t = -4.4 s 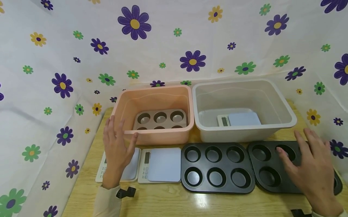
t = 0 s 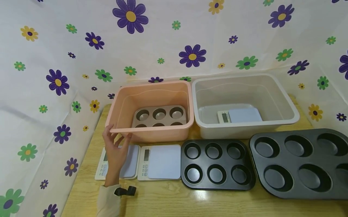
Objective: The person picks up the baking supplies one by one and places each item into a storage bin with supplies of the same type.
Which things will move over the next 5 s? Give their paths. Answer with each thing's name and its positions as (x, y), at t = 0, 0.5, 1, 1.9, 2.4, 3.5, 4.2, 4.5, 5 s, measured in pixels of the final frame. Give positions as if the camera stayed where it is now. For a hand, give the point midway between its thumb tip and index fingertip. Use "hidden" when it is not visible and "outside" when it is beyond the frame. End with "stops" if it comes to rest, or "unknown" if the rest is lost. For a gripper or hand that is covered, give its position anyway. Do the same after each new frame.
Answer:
black six-cup muffin pan: hidden hidden (273, 129) (220, 105) (204, 102) (169, 100) (157, 101) (154, 103) (152, 105)

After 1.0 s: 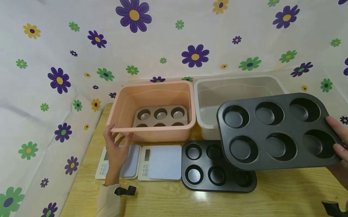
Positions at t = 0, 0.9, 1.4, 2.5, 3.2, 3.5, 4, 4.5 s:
black six-cup muffin pan: (276, 131) (223, 106) (207, 103) (171, 100) (158, 101) (155, 103) (154, 105) (152, 107)
right hand: (323, 131) (263, 110) (243, 106) (200, 98) (182, 97) (176, 98) (172, 98) (165, 100)

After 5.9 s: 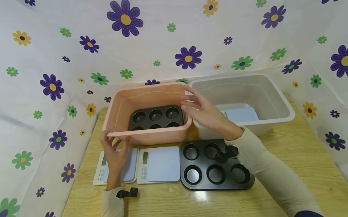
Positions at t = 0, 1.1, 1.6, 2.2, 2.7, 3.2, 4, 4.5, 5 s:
right hand: (182, 96) (211, 123) (219, 133) (232, 138) (240, 141) (245, 143) (247, 150) (246, 154) (246, 155)

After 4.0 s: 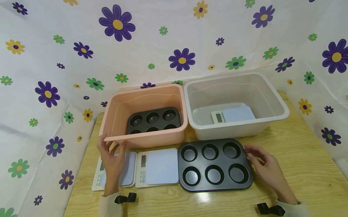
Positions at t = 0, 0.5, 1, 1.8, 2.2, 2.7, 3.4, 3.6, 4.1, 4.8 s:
black six-cup muffin pan: (214, 165) (213, 165) (214, 164) (215, 165) (217, 165) (218, 167) (221, 168) (219, 169) (215, 166) (206, 152)
right hand: (244, 149) (243, 153) (243, 154) (240, 155) (244, 154) (245, 154) (253, 154) (253, 154) (252, 153) (245, 143)

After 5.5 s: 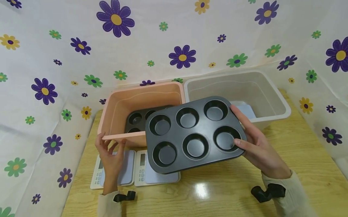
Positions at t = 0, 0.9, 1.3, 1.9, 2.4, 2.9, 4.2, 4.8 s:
black six-cup muffin pan: (194, 134) (167, 107) (157, 106) (149, 105) (146, 108) (146, 111) (152, 121) (152, 121)
left hand: (118, 136) (118, 135) (118, 136) (118, 136) (118, 136) (118, 136) (118, 136) (108, 137)
right hand: (233, 123) (201, 99) (188, 96) (174, 94) (167, 96) (161, 98) (169, 98) (194, 97)

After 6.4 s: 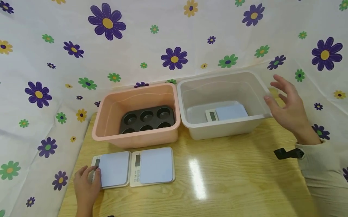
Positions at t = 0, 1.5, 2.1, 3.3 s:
white digital kitchen scale: (109, 171) (108, 170) (105, 172) (118, 171)
left hand: (101, 167) (100, 166) (92, 169) (100, 166)
right hand: (268, 86) (265, 110) stops

